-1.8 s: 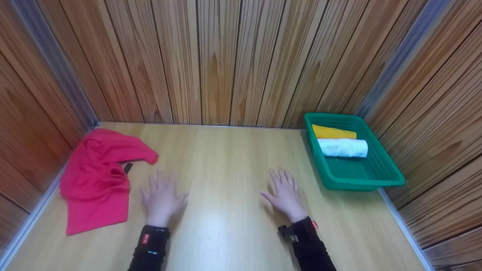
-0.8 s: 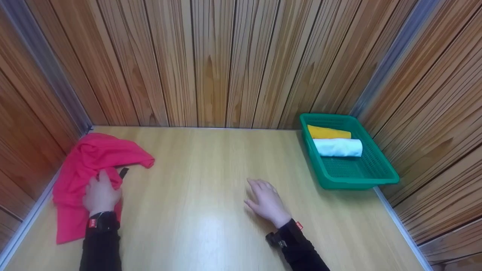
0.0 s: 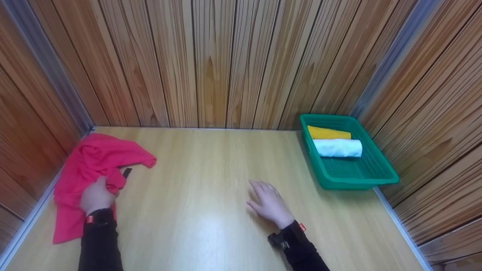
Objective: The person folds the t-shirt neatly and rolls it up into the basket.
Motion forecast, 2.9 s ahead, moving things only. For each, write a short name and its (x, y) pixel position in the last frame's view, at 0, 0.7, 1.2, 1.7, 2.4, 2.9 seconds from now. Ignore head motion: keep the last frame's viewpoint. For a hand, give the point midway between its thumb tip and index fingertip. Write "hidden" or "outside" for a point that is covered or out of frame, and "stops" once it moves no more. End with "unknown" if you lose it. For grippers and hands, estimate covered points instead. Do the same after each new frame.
pink t-shirt: (90, 173) (116, 169) (159, 170) (196, 171) (208, 167) (209, 167)
left hand: (115, 189) (154, 185) (190, 190) (221, 183) (226, 180) (226, 181)
right hand: (253, 191) (256, 190) (256, 190) (255, 184) (256, 174) (261, 173)

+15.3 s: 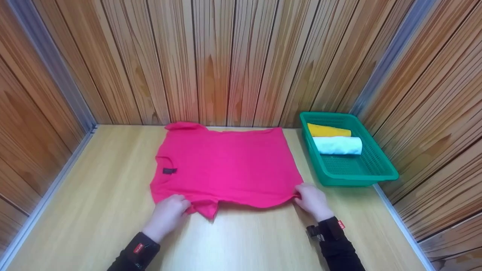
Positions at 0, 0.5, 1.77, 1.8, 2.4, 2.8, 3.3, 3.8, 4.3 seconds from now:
left hand: (193, 212) (189, 212) (177, 193) (177, 191) (176, 176) (189, 189) (194, 197) stops
right hand: (299, 199) (300, 201) (304, 191) (303, 190) (302, 181) (303, 182) (300, 185) stops

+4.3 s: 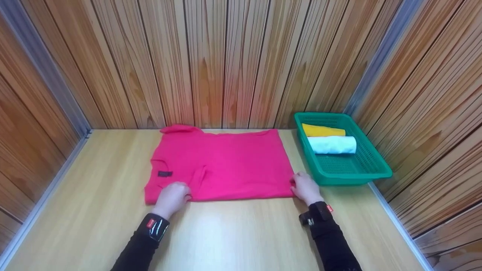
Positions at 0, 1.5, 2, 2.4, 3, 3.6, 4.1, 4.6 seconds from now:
pink t-shirt: (221, 167) (223, 170) (223, 177) (223, 178) (224, 173) (224, 169) stops
left hand: (194, 199) (148, 187) (143, 195) (142, 197) (142, 172) (152, 149) (155, 142) (158, 142)
right hand: (295, 186) (307, 201) (308, 210) (309, 213) (306, 189) (300, 170) (298, 167) (297, 166)

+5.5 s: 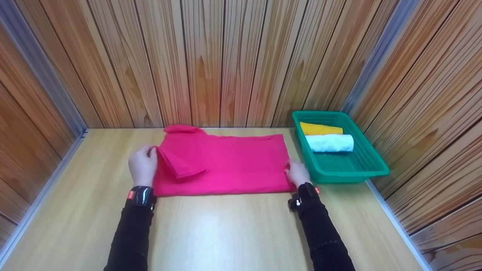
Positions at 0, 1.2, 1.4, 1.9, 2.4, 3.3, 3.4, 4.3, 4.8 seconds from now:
pink t-shirt: (221, 166) (222, 165) (221, 165) (221, 165) (222, 165) (222, 166) (222, 166) (221, 176) (220, 182)
left hand: (157, 148) (167, 156) (166, 161) (164, 172) (167, 182) (165, 190) (165, 190) (161, 205) (159, 213)
right hand: (290, 169) (289, 170) (288, 169) (286, 171) (287, 179) (287, 185) (287, 185) (291, 197) (292, 203)

